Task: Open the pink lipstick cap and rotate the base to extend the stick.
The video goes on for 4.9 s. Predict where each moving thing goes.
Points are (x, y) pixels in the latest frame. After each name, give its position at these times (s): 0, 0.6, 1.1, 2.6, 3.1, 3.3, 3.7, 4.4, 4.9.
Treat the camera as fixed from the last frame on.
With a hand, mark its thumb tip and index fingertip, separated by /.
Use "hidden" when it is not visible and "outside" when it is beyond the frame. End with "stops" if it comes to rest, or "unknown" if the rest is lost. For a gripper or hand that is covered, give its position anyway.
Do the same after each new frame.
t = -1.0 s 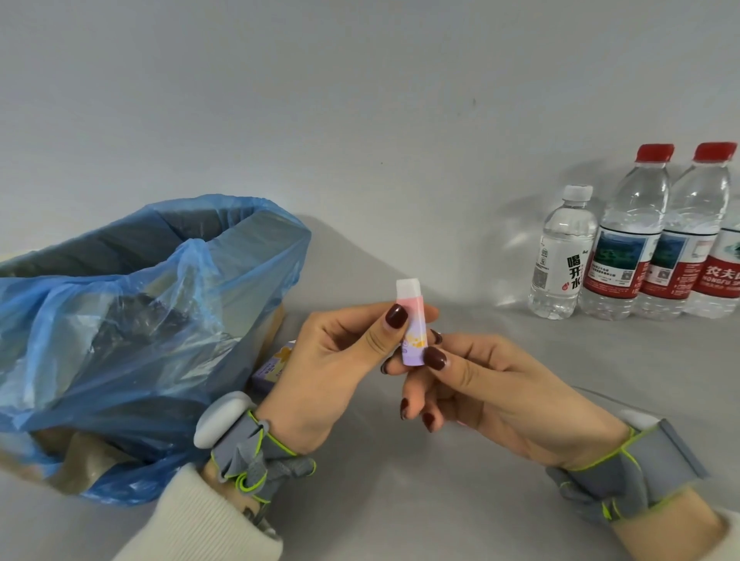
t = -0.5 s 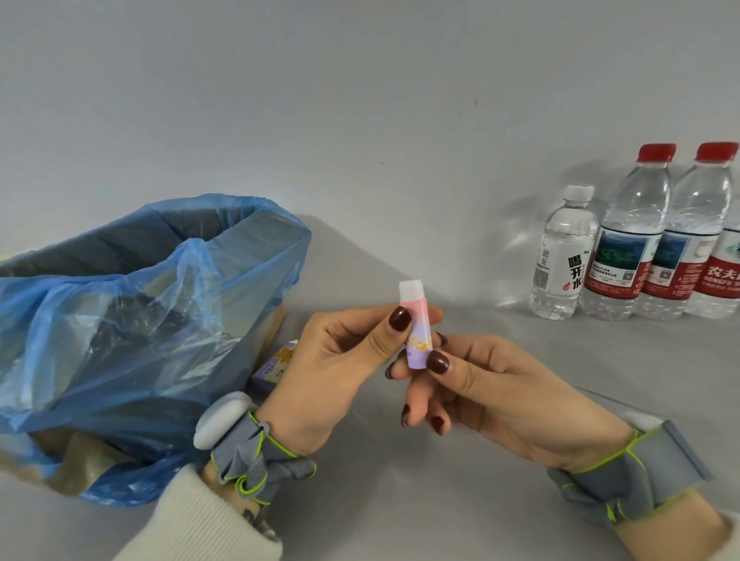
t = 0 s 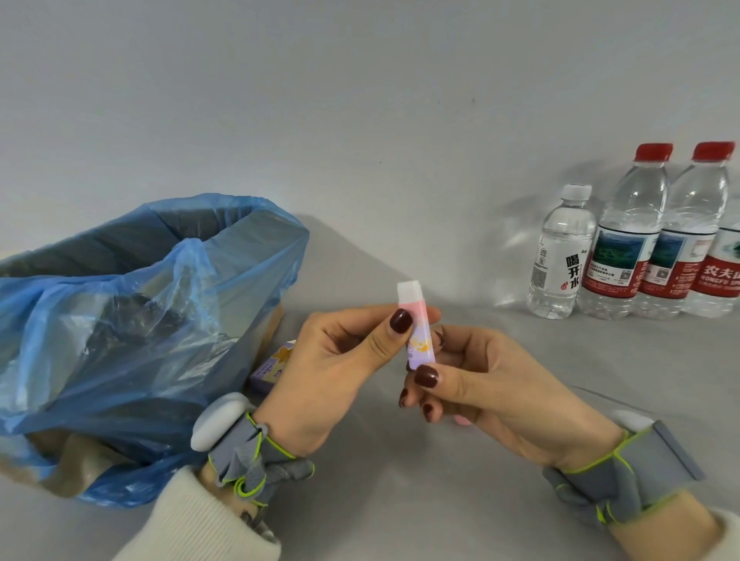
pink and purple lipstick tube: (416, 325) (414, 324) (414, 324) (405, 367) (408, 373) stops
cartoon lipstick packaging box: (273, 365) (273, 365) (273, 365) (273, 365) (273, 365) (273, 365) (296, 370) (329, 376) (379, 370)
left hand: (402, 318)/(439, 321) (408, 313)/(441, 315) (405, 307)/(442, 310) (414, 366)/(412, 365) (418, 372)/(415, 369) (417, 381)/(410, 373) (386, 345)/(352, 323) (308, 374)/(318, 331) (355, 338)/(359, 284)
right hand: (411, 384)/(413, 373) (419, 382)/(402, 375) (423, 352)/(384, 377) (490, 300)/(472, 335) (485, 309)/(467, 340) (485, 306)/(467, 337) (484, 309)/(467, 341) (470, 310)/(455, 344) (461, 292)/(445, 331)

